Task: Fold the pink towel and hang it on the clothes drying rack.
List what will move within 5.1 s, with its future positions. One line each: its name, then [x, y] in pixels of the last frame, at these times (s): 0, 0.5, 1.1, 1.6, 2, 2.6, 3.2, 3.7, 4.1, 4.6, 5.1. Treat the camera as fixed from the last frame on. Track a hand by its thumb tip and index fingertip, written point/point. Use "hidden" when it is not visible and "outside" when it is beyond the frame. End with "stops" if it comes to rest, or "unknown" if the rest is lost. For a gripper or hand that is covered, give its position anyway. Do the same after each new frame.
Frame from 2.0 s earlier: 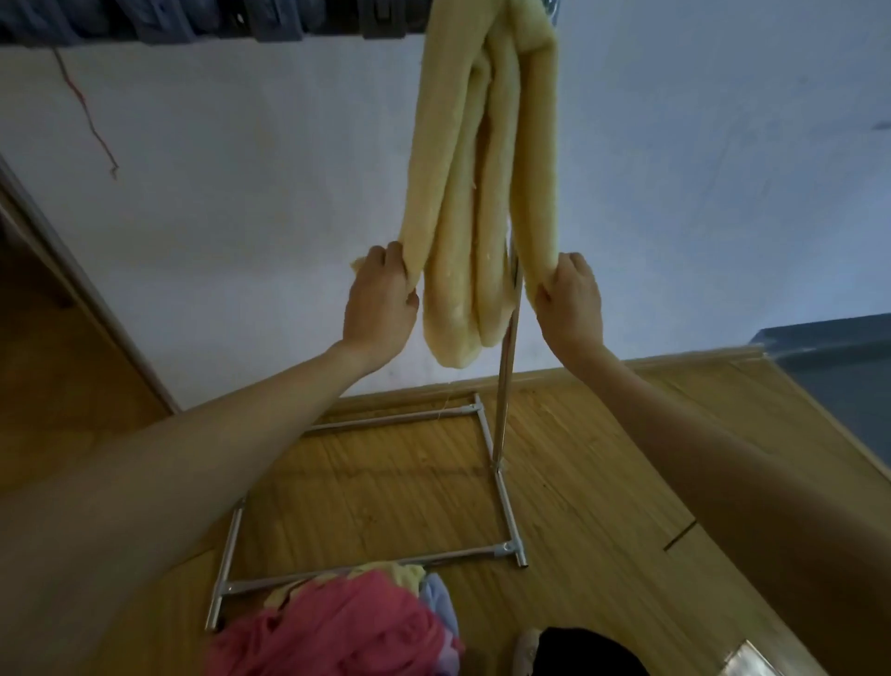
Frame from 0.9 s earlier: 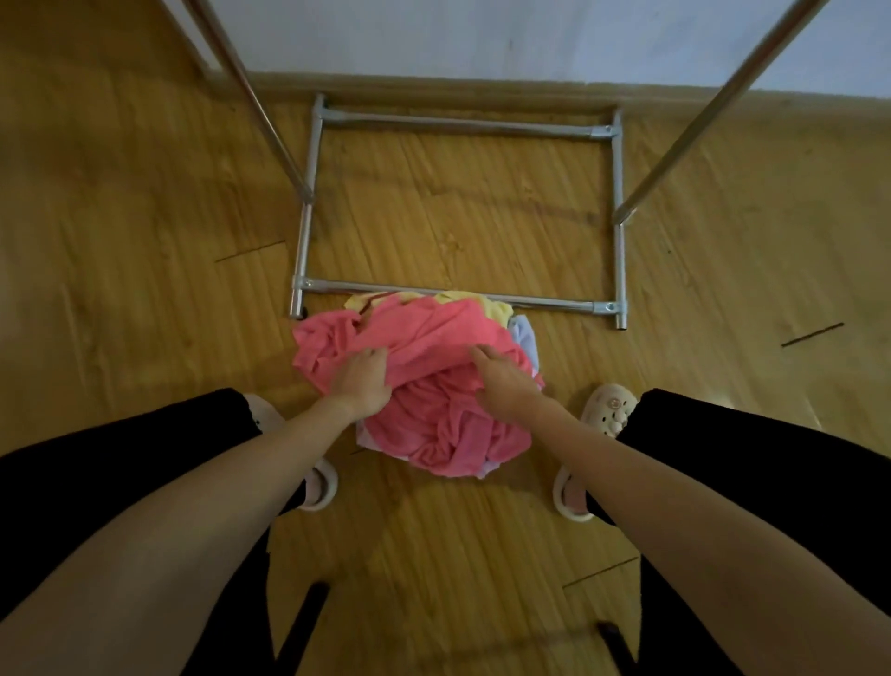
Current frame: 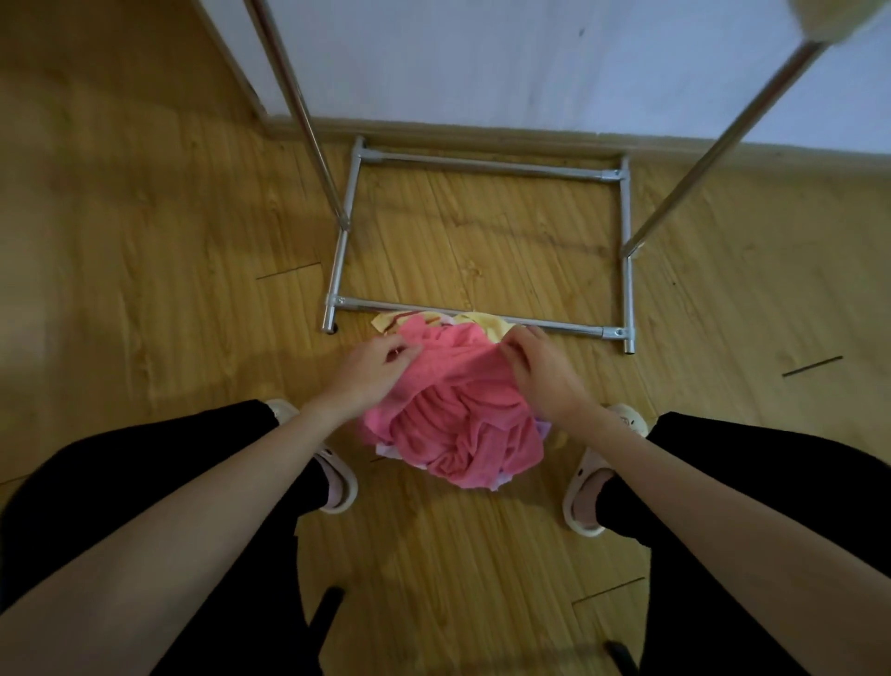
left hand: [425, 347]/[420, 358] [520, 369]/[508, 378] [475, 329]/[476, 312] outside/[544, 482] [468, 411]/[479, 437] unknown
right hand: [506, 345]/[506, 356] [547, 426]/[562, 415] [667, 424]/[647, 397] outside/[804, 124] outside outside/[713, 513] unknown

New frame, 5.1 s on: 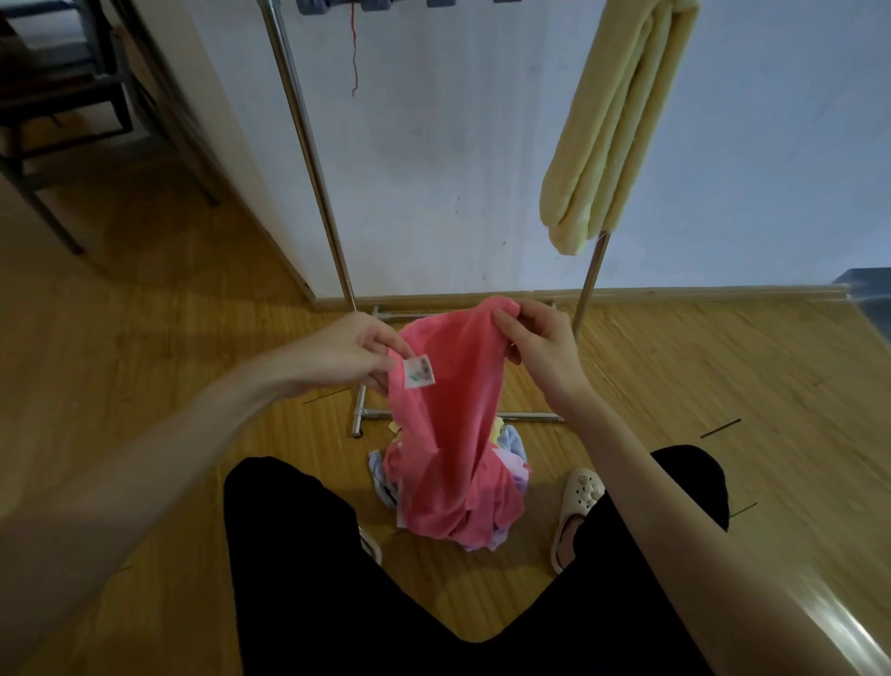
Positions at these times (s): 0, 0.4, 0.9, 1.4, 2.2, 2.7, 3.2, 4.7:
pink towel: [448, 404] [452, 400] [462, 405] [461, 417] [478, 407] [485, 386] [482, 390] [471, 395]
left hand: [399, 367]/[421, 363] [425, 341]/[425, 347] [456, 318]/[456, 335] [456, 316]/[453, 333] [417, 309]/[411, 300] [420, 278]/[412, 269] [422, 272]/[416, 269] [476, 309]/[499, 308]
right hand: [500, 313]/[492, 327] [511, 299]/[504, 315] [523, 305]/[511, 297] [496, 345]/[488, 329] [557, 306]/[557, 309] [570, 269]/[565, 261] [553, 261]/[549, 254] [503, 245]/[495, 246]

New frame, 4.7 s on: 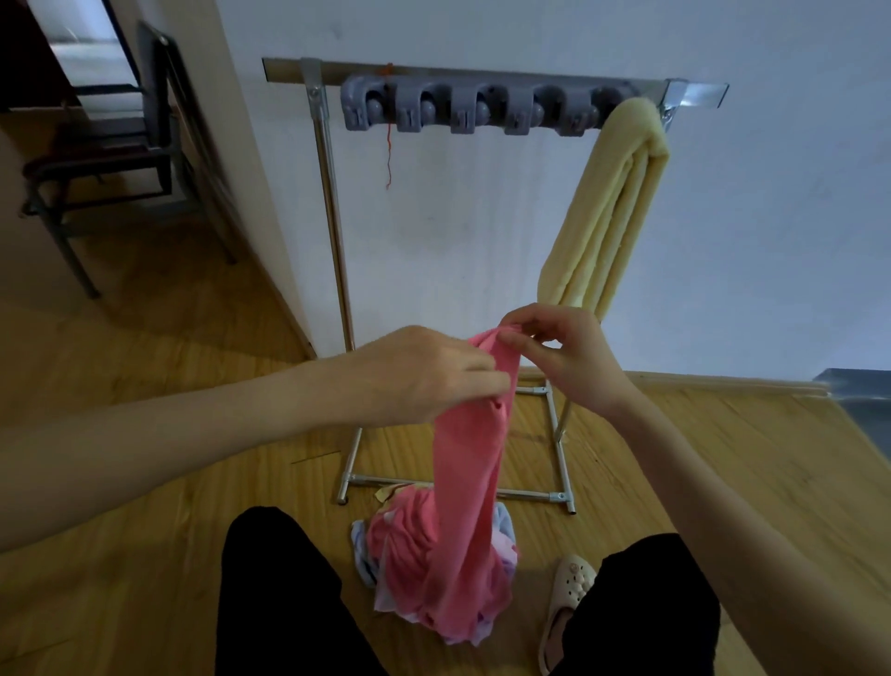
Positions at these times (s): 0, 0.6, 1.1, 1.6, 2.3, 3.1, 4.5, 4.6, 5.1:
pink towel: [469, 467] [460, 467] [474, 450] [489, 410] [465, 412] [438, 424] [542, 144] [554, 113] [547, 206]
left hand: [478, 388]/[500, 389] [490, 344]/[484, 333] [521, 302]/[512, 289] [479, 343]/[452, 258] [449, 426]/[448, 419] [495, 373]/[494, 378] [514, 135]/[538, 95] [519, 100]/[550, 66] [548, 90]/[577, 62]
right hand: [504, 332]/[498, 333] [497, 336]/[482, 324] [514, 313]/[508, 288] [527, 235]/[516, 222] [598, 311]/[601, 298] [503, 392]/[477, 381] [612, 170]/[587, 162] [616, 141]/[593, 124] [595, 149]/[603, 114]

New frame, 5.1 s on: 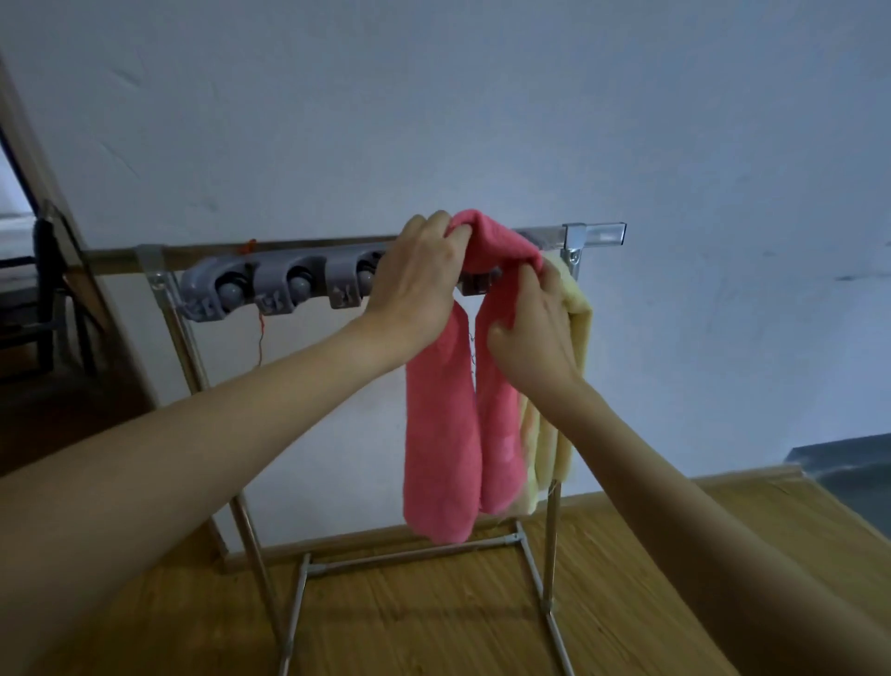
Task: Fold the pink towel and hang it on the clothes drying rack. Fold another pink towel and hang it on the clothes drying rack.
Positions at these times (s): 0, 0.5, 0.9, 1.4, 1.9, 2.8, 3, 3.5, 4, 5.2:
pink towel: [466, 369] [479, 366] [478, 425] [456, 406] [446, 431] [466, 449] stops
left hand: [433, 260]/[461, 227] [441, 339]/[472, 297] [462, 389]/[462, 331] [426, 379]/[414, 387] [431, 425]/[423, 428] outside/[367, 658] outside outside outside outside
right hand: [505, 318]/[504, 277] [503, 359]/[500, 314] [506, 372]/[522, 320] [492, 398]/[493, 389] [477, 417]/[479, 426] [462, 673]/[464, 652] outside outside outside outside

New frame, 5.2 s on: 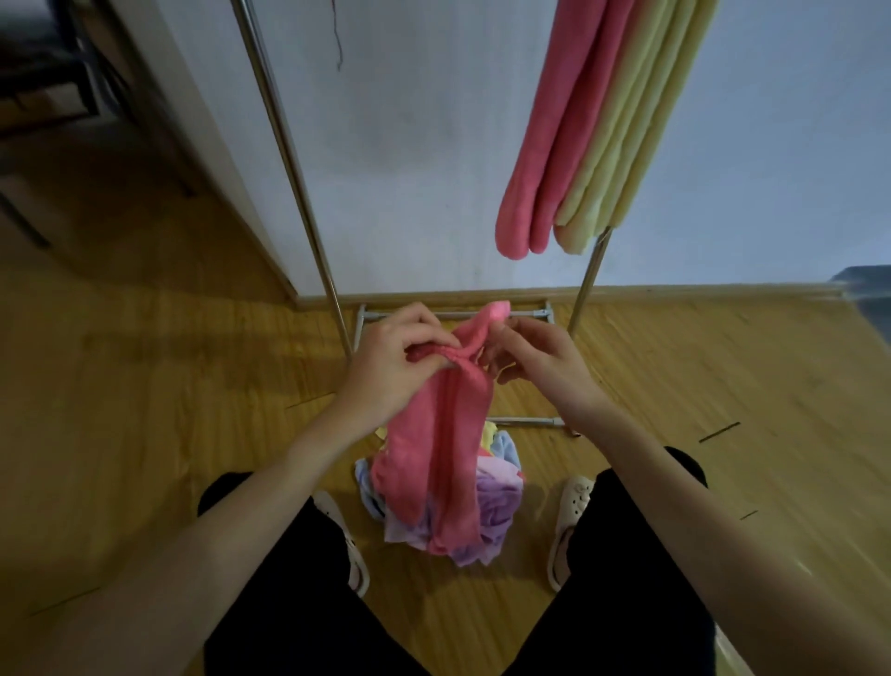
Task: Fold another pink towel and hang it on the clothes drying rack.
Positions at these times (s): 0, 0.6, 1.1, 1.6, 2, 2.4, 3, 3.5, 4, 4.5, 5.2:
pink towel: [443, 425] [446, 414] [477, 428] [483, 433] [474, 434] [439, 447] [420, 473] [432, 440] [475, 412] [479, 373] [465, 439]
left hand: [455, 355]/[463, 341] [464, 353]/[453, 331] [469, 348]/[477, 307] [478, 335]/[478, 334] [413, 308]/[425, 326] [377, 288]/[402, 280] [376, 285]/[395, 280] [352, 285]/[369, 287] [386, 211]/[374, 221] [406, 234]/[455, 225] [415, 357]/[483, 356]
right hand: [491, 324]/[480, 342] [481, 274]/[480, 285] [478, 278]/[470, 282] [520, 265]/[509, 271] [560, 277]/[550, 283] [545, 388]/[525, 364] [437, 445]/[432, 426] [505, 368]/[512, 373] [596, 268]/[611, 262] [587, 197]/[573, 188] [508, 241]/[486, 240]

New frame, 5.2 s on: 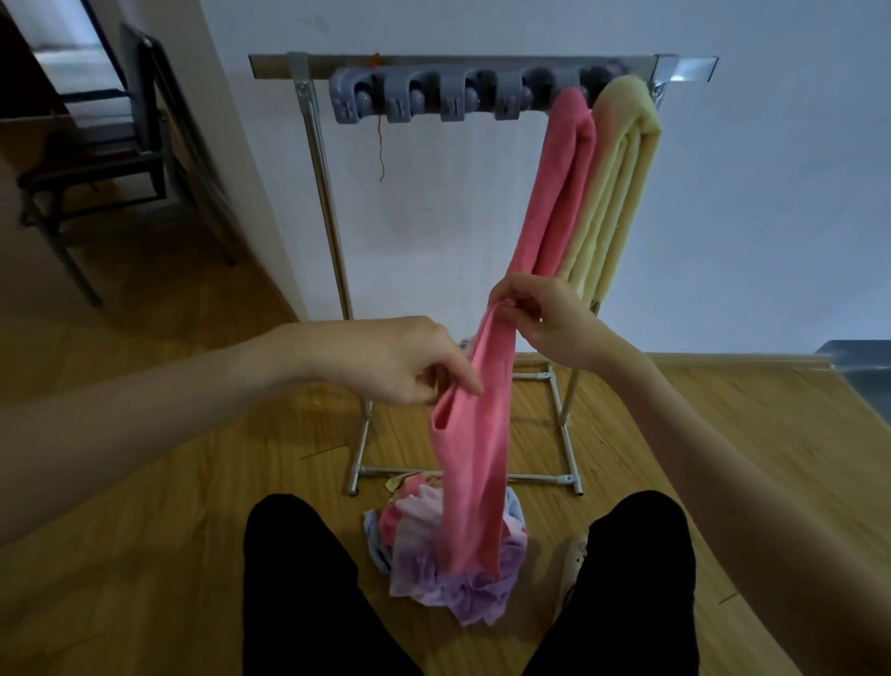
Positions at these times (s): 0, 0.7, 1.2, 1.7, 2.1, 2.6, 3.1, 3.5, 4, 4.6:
pink towel: [473, 446] [474, 427] [468, 418] [480, 386] [486, 392] [515, 402] [469, 429] [467, 439] [508, 408] [548, 287]
left hand: [438, 387]/[487, 388] [477, 315]/[468, 319] [495, 293]/[471, 300] [498, 251]/[494, 225] [467, 403]/[459, 356] [480, 437]/[480, 431] [507, 385]/[507, 394] [518, 389]/[523, 399] [486, 389]/[479, 396] [498, 244]/[513, 261]
right hand: [506, 308]/[490, 307] [506, 301]/[505, 295] [503, 291]/[490, 284] [528, 255]/[521, 236] [522, 270]/[516, 254] [628, 299]/[627, 286] [560, 488]/[564, 482] [523, 407]/[490, 394] [563, 379]/[566, 386] [617, 283]/[576, 284]

